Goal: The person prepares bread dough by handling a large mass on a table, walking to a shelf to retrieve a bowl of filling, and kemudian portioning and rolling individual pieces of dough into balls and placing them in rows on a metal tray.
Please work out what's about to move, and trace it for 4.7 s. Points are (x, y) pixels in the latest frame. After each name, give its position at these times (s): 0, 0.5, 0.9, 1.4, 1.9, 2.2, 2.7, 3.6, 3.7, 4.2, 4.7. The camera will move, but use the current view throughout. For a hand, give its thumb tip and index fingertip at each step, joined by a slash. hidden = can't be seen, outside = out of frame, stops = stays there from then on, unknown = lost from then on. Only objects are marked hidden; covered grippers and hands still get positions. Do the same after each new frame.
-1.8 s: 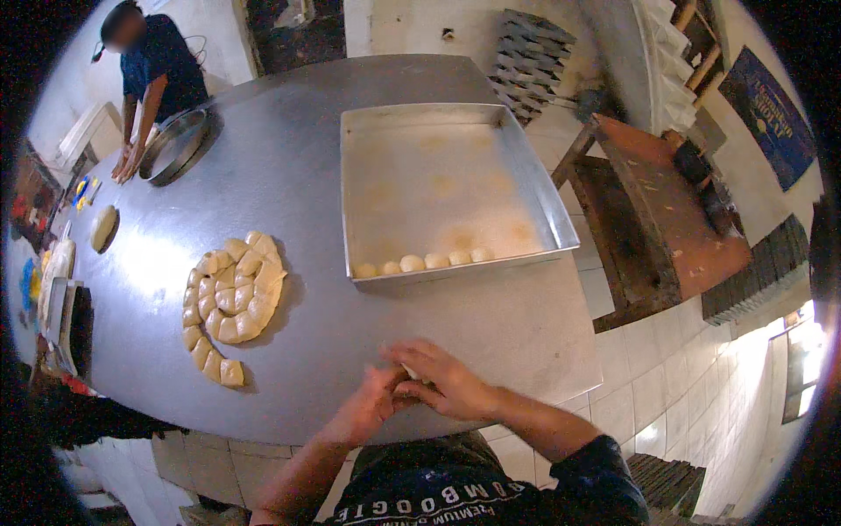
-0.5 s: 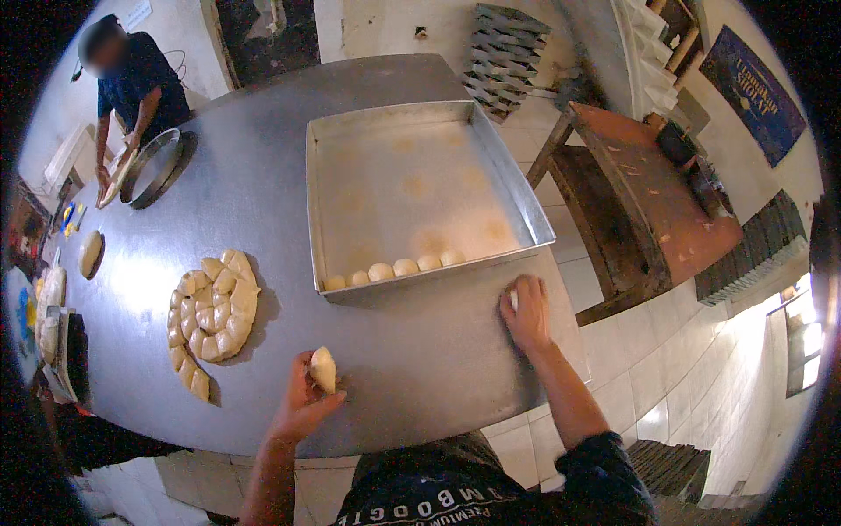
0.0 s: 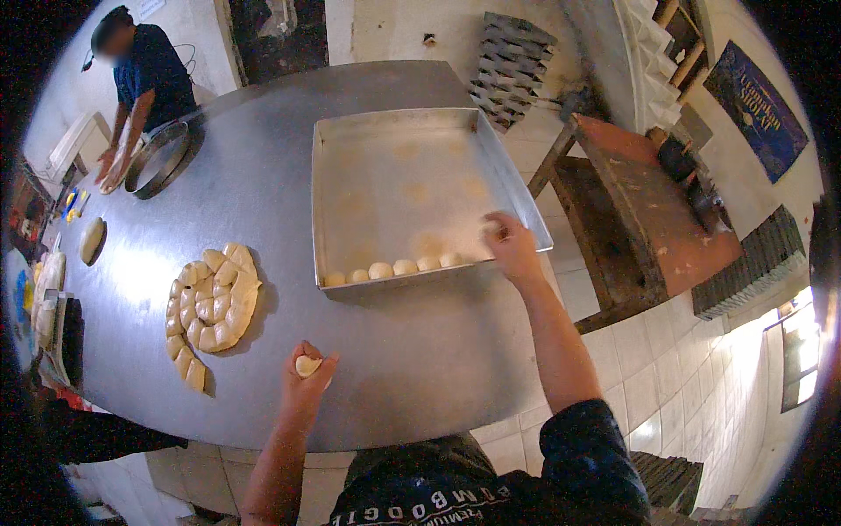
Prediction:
small dough piece: (491, 230) (470, 256) stops
small dough piece: (307, 366) (458, 383) (476, 354) (484, 299) (489, 247) stops
small dough piece: (196, 376) (196, 376) (187, 363) (311, 371) (337, 362) (389, 384) (451, 370) (537, 224) (506, 245) stops
small dough piece: (184, 360) (184, 360) (184, 360) (184, 360) (184, 360) (184, 360) (178, 351) (316, 369) (332, 364) (408, 338) (484, 307)
left hand: (326, 361)/(318, 359) (273, 387)/(260, 369) (208, 381)/(200, 367) (328, 369)/(318, 373) (328, 345)/(335, 351) (354, 373)/(374, 373) (196, 359)/(177, 344) (306, 358)/(308, 355) (313, 352)/(327, 346) (247, 368)/(239, 355) (194, 350)/(181, 334)
right hand: (491, 234)/(492, 222) (465, 371)/(453, 349) (460, 352)/(467, 342) (479, 310)/(493, 297) (496, 227)/(498, 218) (397, 373)/(390, 354) (438, 355)/(447, 338) (528, 229)/(529, 220) (511, 231)/(513, 225) (444, 382)/(432, 364) (468, 322)/(477, 314)

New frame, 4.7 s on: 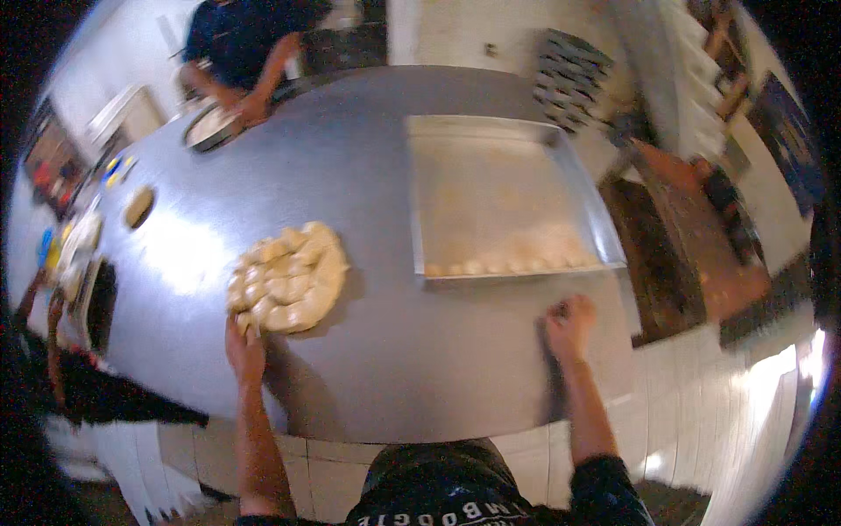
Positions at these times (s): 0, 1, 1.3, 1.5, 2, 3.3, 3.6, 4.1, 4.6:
small dough piece: (561, 312) (620, 306) (641, 218) (599, 257) stops
small dough piece: (244, 322) (523, 353) (523, 353) (523, 353) hidden hidden (555, 237) (426, 253) (426, 253)
small dough piece: hidden hidden hidden hidden hidden (354, 321) (304, 350) (456, 359) hidden
small dough piece: hidden hidden hidden hidden hidden (330, 328) (288, 353) (404, 365) (388, 344)
left hand: (252, 327)/(239, 308) (573, 297)/(569, 278) (587, 279)/(577, 262) (584, 272)/(576, 258) (301, 267)/(295, 255) (341, 325)/(334, 319) (295, 346)/(294, 337) (412, 370)/(407, 353) (387, 336)/(395, 335)
right hand: (544, 324)/(553, 318) (620, 306)/(623, 290) (643, 223)/(647, 218) (624, 248)/(622, 244) (538, 379)/(530, 363) (554, 319)/(560, 307) (560, 237)/(560, 224) (463, 358)/(455, 339) (512, 354)/(522, 339)

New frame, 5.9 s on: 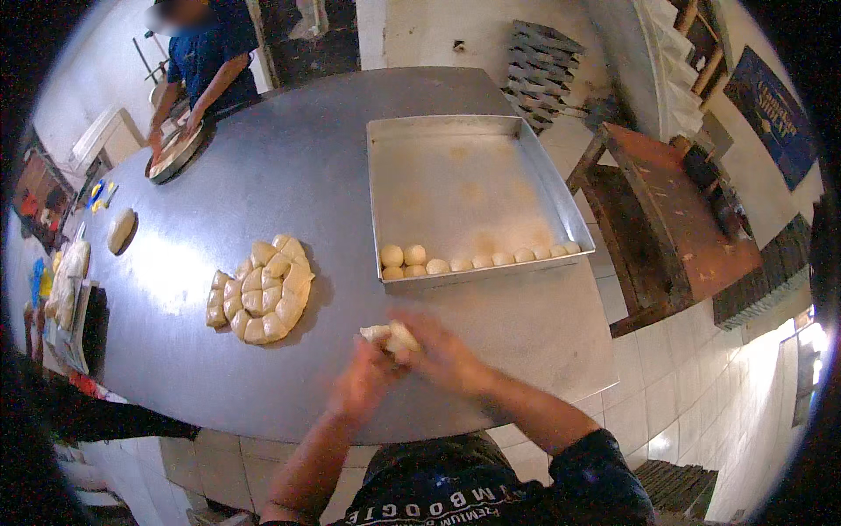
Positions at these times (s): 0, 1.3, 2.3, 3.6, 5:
small dough piece: (401, 339) (545, 327) (435, 247) stops
small dough piece: (373, 333) (376, 347) hidden (460, 246) (454, 247)
left hand: (377, 345)/(396, 339) (384, 344)/(368, 353) (430, 273)/(420, 260) (285, 340)/(271, 308) (389, 353)/(376, 356)
right hand: (413, 330)/(408, 305) (541, 329)/(544, 318) (530, 304)/(542, 280) (476, 227)/(476, 214) (545, 300)/(555, 292)

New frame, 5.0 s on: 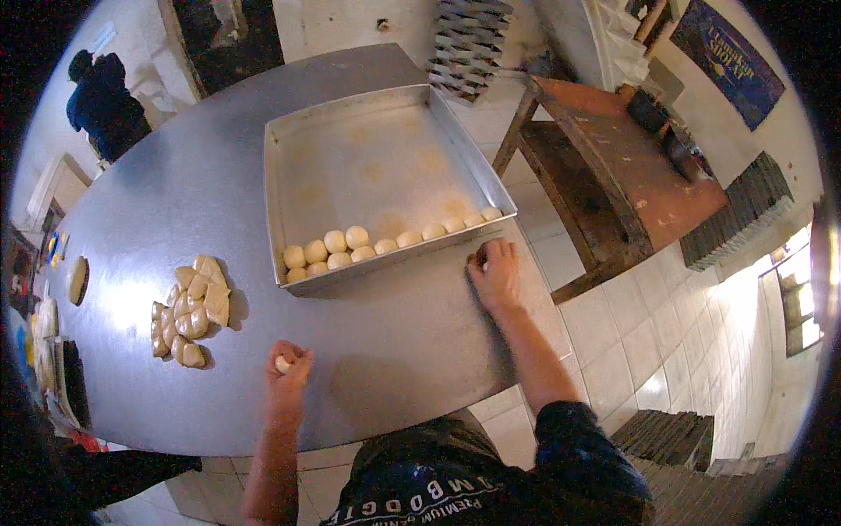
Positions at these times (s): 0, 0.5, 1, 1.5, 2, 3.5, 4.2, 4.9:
small dough piece: hidden (399, 196) (373, 230) stops
small dough piece: (282, 363) (281, 355) (459, 281) hidden hidden (395, 224) stops
small dough piece: (193, 355) (193, 355) (193, 355) (203, 352) (272, 397) hidden (469, 309) (426, 212)
small dough piece: (179, 347) (179, 347) (179, 347) (184, 344) (256, 374) (284, 353) (307, 340) (330, 333)
left hand: (308, 357)/(296, 361) (296, 347)/(286, 348) (221, 375)/(225, 369) (189, 343)/(179, 348) (253, 377)/(250, 366) (279, 341)/(280, 342) (324, 337)/(311, 331) (315, 321)/(322, 318)
right hand: (469, 274)/(479, 264) (400, 196)/(402, 183) (445, 288)/(445, 271) (452, 278)/(465, 252) (436, 312)/(446, 303) (414, 351)/(418, 336) (461, 299)/(467, 283) (428, 206)/(430, 188)

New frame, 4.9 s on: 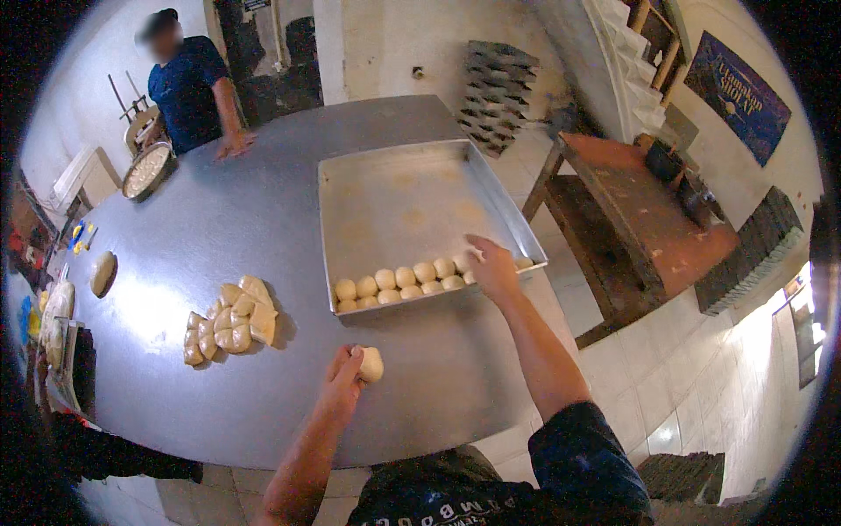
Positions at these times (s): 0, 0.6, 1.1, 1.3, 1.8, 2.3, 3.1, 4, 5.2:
small dough piece: (371, 364) hidden hidden hidden (476, 256) stops
small dough piece: (263, 331) (254, 330) (342, 369) (346, 369) (350, 376) hidden hidden (491, 255) (491, 255)
small dough piece: hidden hidden (262, 336) (262, 336) (262, 336) (254, 340) (333, 367) (458, 386) (500, 333)
small dough piece: hidden hidden hidden hidden hidden hidden hidden (255, 314) (316, 379)
left hand: (360, 351)/(365, 349) (266, 331)/(244, 315) (338, 371)/(336, 368) (352, 365)/(347, 369) (337, 362)/(344, 363) (278, 359)/(259, 342) (351, 370)/(339, 373) (362, 372)/(370, 369) (334, 369)/(323, 374)
right hand: (467, 255)/(469, 238) (458, 329)/(468, 308) (459, 359)/(466, 348) (491, 325)/(498, 317) (480, 243)/(482, 235) (475, 365)/(471, 337) (489, 325)/(498, 315) (458, 384)/(446, 369) (488, 336)/(493, 323)

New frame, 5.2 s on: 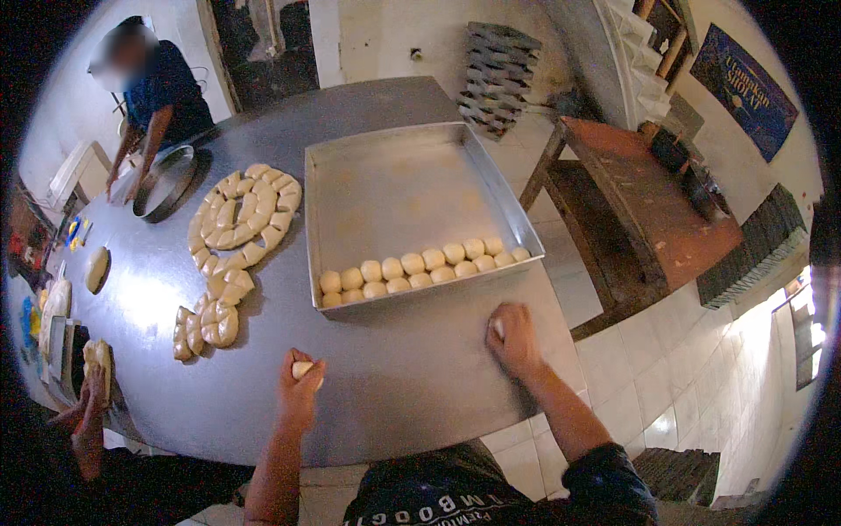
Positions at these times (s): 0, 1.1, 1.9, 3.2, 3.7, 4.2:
small dough piece: (499, 326) (510, 241) stops
small dough piece: (304, 371) hidden (499, 313) (328, 262) stops
small dough piece: hidden (234, 296) (295, 353) hidden (490, 327) (436, 221)
small dough piece: hidden hidden (218, 286) (220, 291) (275, 347) (277, 372)
left hand: (324, 360)/(313, 364) (266, 328)/(263, 322) (314, 351)/(306, 354) (226, 292)/(220, 280) (293, 344)/(286, 343) (302, 359)/(294, 364)
right hand: (487, 330)/(493, 317) (463, 383)/(455, 363) (479, 320)/(490, 304) (407, 370)/(417, 352) (476, 325)/(481, 318) (442, 213)/(450, 192)

